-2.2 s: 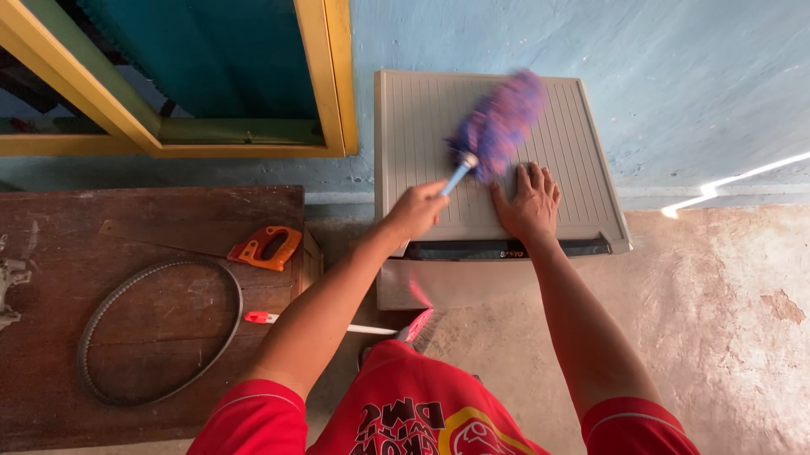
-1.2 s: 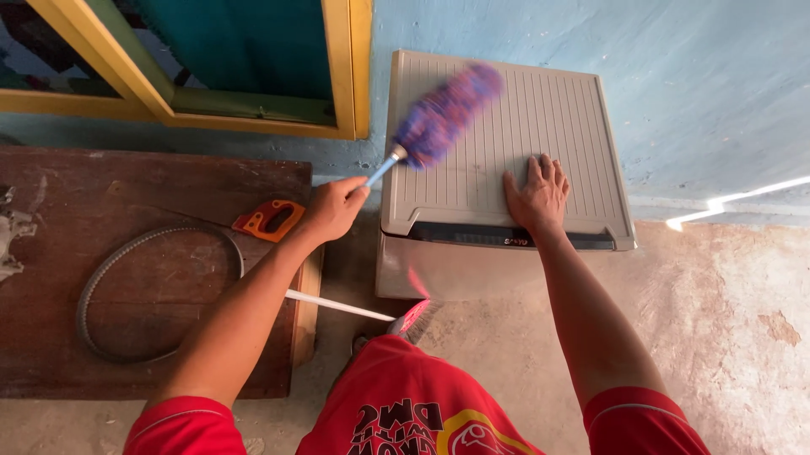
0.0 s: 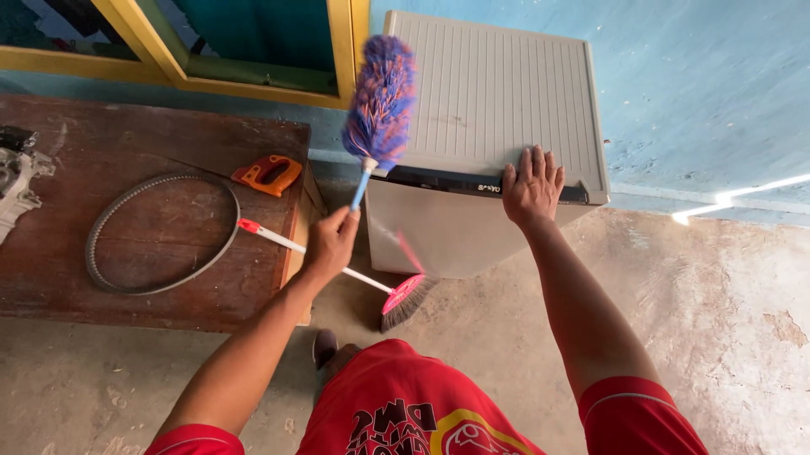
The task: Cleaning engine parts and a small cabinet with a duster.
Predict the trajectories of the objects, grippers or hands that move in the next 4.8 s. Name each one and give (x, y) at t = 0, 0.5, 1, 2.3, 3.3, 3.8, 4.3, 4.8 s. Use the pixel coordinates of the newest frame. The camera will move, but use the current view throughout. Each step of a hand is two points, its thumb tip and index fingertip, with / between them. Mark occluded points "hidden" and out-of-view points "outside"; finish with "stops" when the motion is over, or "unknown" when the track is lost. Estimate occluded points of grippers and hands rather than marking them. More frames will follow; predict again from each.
purple fluffy duster with blue handle: (380, 111) (424, 128) (398, 127) (358, 20) (384, 49) (407, 131) (415, 135) (501, 222)
left hand: (357, 213)/(358, 223) (350, 209)/(345, 215) (293, 168)/(296, 167) (305, 90)/(299, 107) (321, 110)/(314, 126) (317, 167)/(323, 179) (357, 184)/(364, 157) (365, 177)/(375, 139)
right hand: (511, 169)/(528, 149) (500, 172)/(520, 159) (399, 157)/(434, 134) (384, 159)/(433, 144) (383, 159)/(431, 144) (387, 159)/(418, 153) (389, 200)/(400, 191) (462, 257)/(468, 261)

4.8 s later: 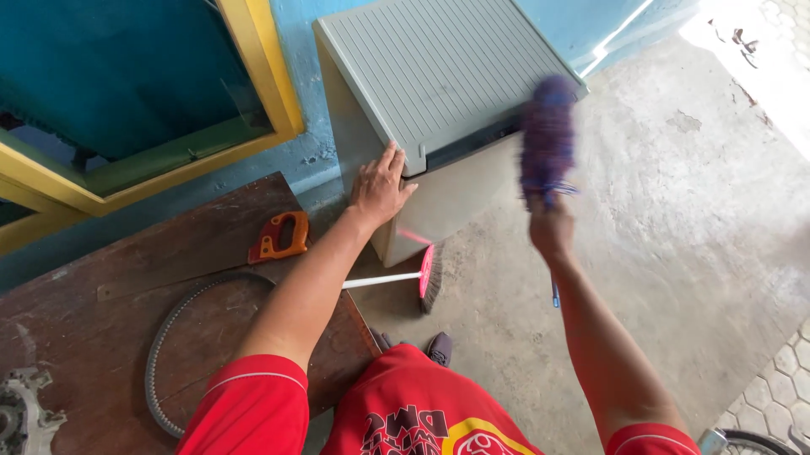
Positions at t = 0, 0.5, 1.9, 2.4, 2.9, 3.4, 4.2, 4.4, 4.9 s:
purple fluffy duster with blue handle: (547, 149) (549, 134) (604, 163) (502, 163) (512, 162) (399, 103) (566, 116) (525, 115) (609, 131)
left hand: (411, 188)/(398, 149) (413, 181)/(396, 151) (411, 172)/(398, 151) (395, 167)/(399, 153) (394, 173)/(403, 151) (415, 200)/(405, 152) (419, 209)/(411, 156) (423, 205)/(413, 157) (444, 190)/(423, 156)
right hand: (535, 196)/(537, 197) (553, 183)/(554, 168) (587, 190)/(585, 188) (523, 218)/(525, 209) (516, 226)/(521, 218) (460, 154)/(456, 138) (552, 169)/(553, 173) (539, 184)/(539, 179) (602, 174)/(600, 177)

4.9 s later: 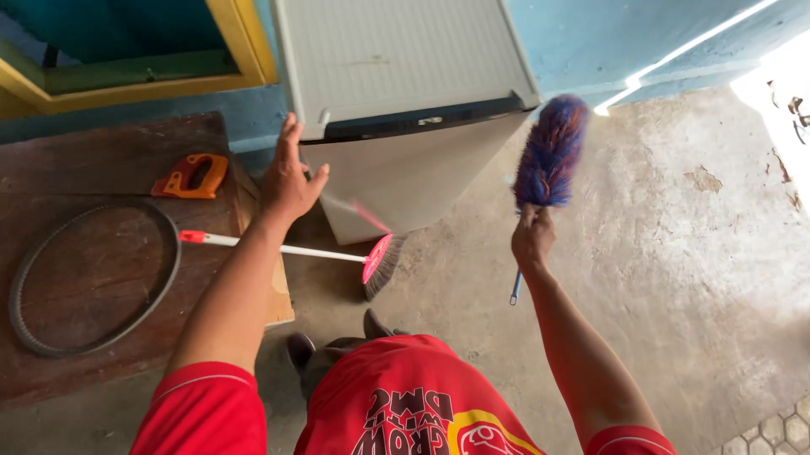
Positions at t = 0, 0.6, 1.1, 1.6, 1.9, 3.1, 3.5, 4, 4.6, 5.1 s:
purple fluffy duster with blue handle: (549, 159) (418, 178) (455, 155) (500, 133) (528, 137) (553, 82) (521, 151) (535, 64) (522, 49) outside
left hand: (324, 170)/(297, 125) (289, 148)/(295, 122) (318, 149)/(309, 121) (400, 140)/(393, 100) (404, 149)/(394, 103) (425, 144)/(406, 106) (483, 121)/(445, 76) (491, 121)/(460, 74) (494, 117)/(465, 71) (522, 76)/(457, 50)
right hand: (529, 204)/(530, 207) (474, 186)/(466, 173) (503, 151)/(503, 138) (551, 122)/(549, 113) (562, 124)/(564, 124) (558, 129)/(554, 144) (531, 171)/(530, 183) (543, 128)/(530, 128) (532, 116)/(522, 109) (551, 62)/(542, 49)

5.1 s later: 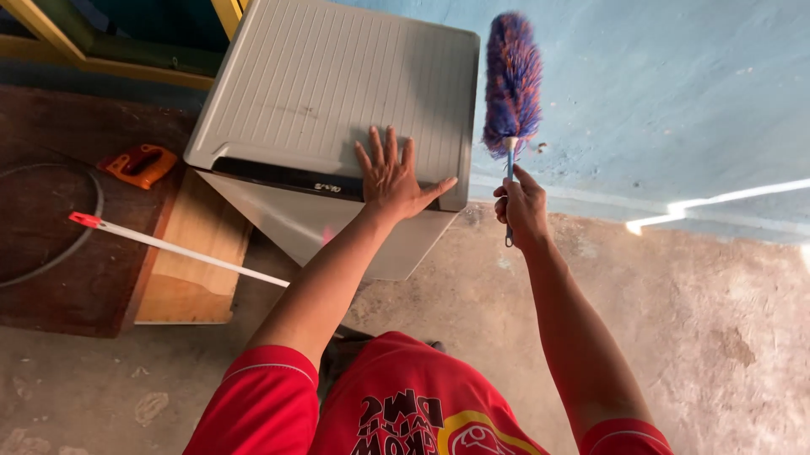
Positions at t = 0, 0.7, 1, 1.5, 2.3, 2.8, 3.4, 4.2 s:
purple fluffy duster with blue handle: (511, 94) (478, 174) (512, 71) (505, 85) (504, 75) (486, 78) (343, 77) (302, 37)
left hand: (453, 186)/(406, 138) (446, 173)/(402, 133) (448, 175)/(403, 135) (447, 177)/(402, 135) (437, 171)/(396, 133) (415, 191)/(390, 150) (366, 148)/(373, 161) (308, 96)/(310, 92)
right hand: (509, 181)/(511, 164) (490, 198)/(492, 206) (509, 151)/(502, 137) (504, 154)/(500, 136) (505, 149)/(497, 136) (470, 153)/(476, 129) (364, 162)/(360, 150) (410, 163)/(447, 144)

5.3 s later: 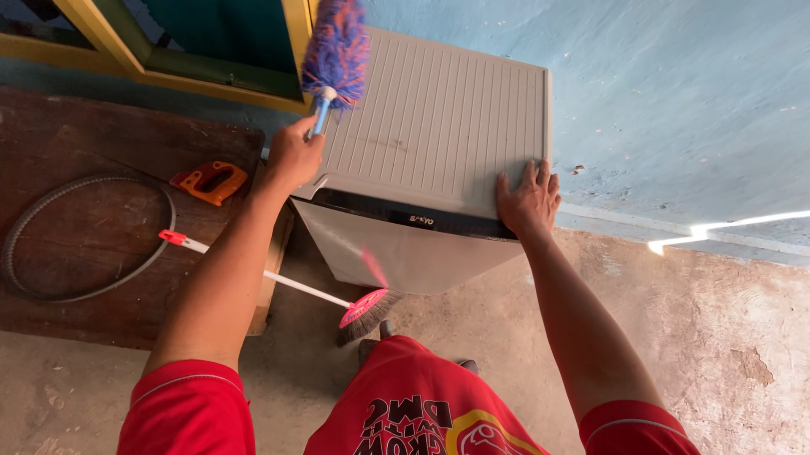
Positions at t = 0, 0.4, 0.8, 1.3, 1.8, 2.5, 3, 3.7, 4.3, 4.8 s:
purple fluffy duster with blue handle: (334, 61) (473, 132) (378, 58) (442, 121) (517, 129) (551, 95) (445, 48) (332, 33) (310, 96) (304, 78)
left hand: (319, 135)/(316, 117) (392, 184)/(401, 164) (354, 140)/(350, 143) (366, 164)/(362, 165) (415, 182)/(418, 176) (451, 120)/(450, 117) (400, 103)/(397, 105) (288, 101)/(285, 103) (277, 132)/(276, 136) (275, 140)/(280, 150)
right hand: (501, 176)/(533, 161) (499, 176)/(530, 161) (499, 177)/(530, 162) (502, 175)/(532, 161) (502, 175)/(532, 159) (501, 180)/(531, 158) (501, 184)/(528, 162) (501, 182)/(530, 163) (459, 174)/(495, 162) (458, 180)/(492, 168)

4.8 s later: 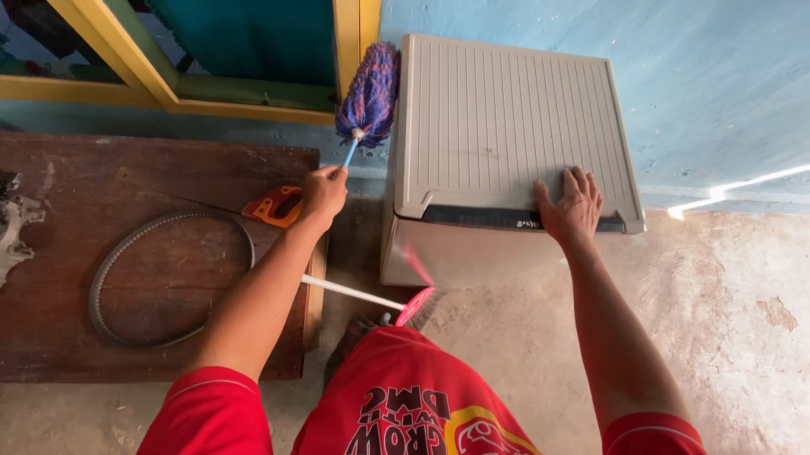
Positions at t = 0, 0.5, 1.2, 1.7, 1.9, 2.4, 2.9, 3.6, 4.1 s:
purple fluffy duster with blue handle: (368, 101) (475, 175) (499, 188) (539, 191) (575, 193) (484, 179) (651, 233) (590, 151) (600, 97)
left hand: (345, 166)/(347, 175) (382, 235)/(379, 228) (420, 248)/(416, 245) (454, 246)/(448, 244) (490, 255)/(484, 252) (440, 218)/(437, 166) (441, 218)/(445, 156) stops
right hand: (538, 186)/(566, 170) (531, 208)/(560, 185) (513, 243)/(556, 195) (526, 237)/(561, 208) (535, 221)/(536, 216) (505, 258)/(513, 233) (610, 277)/(619, 279) (577, 219)/(577, 220) (610, 144)/(607, 146)

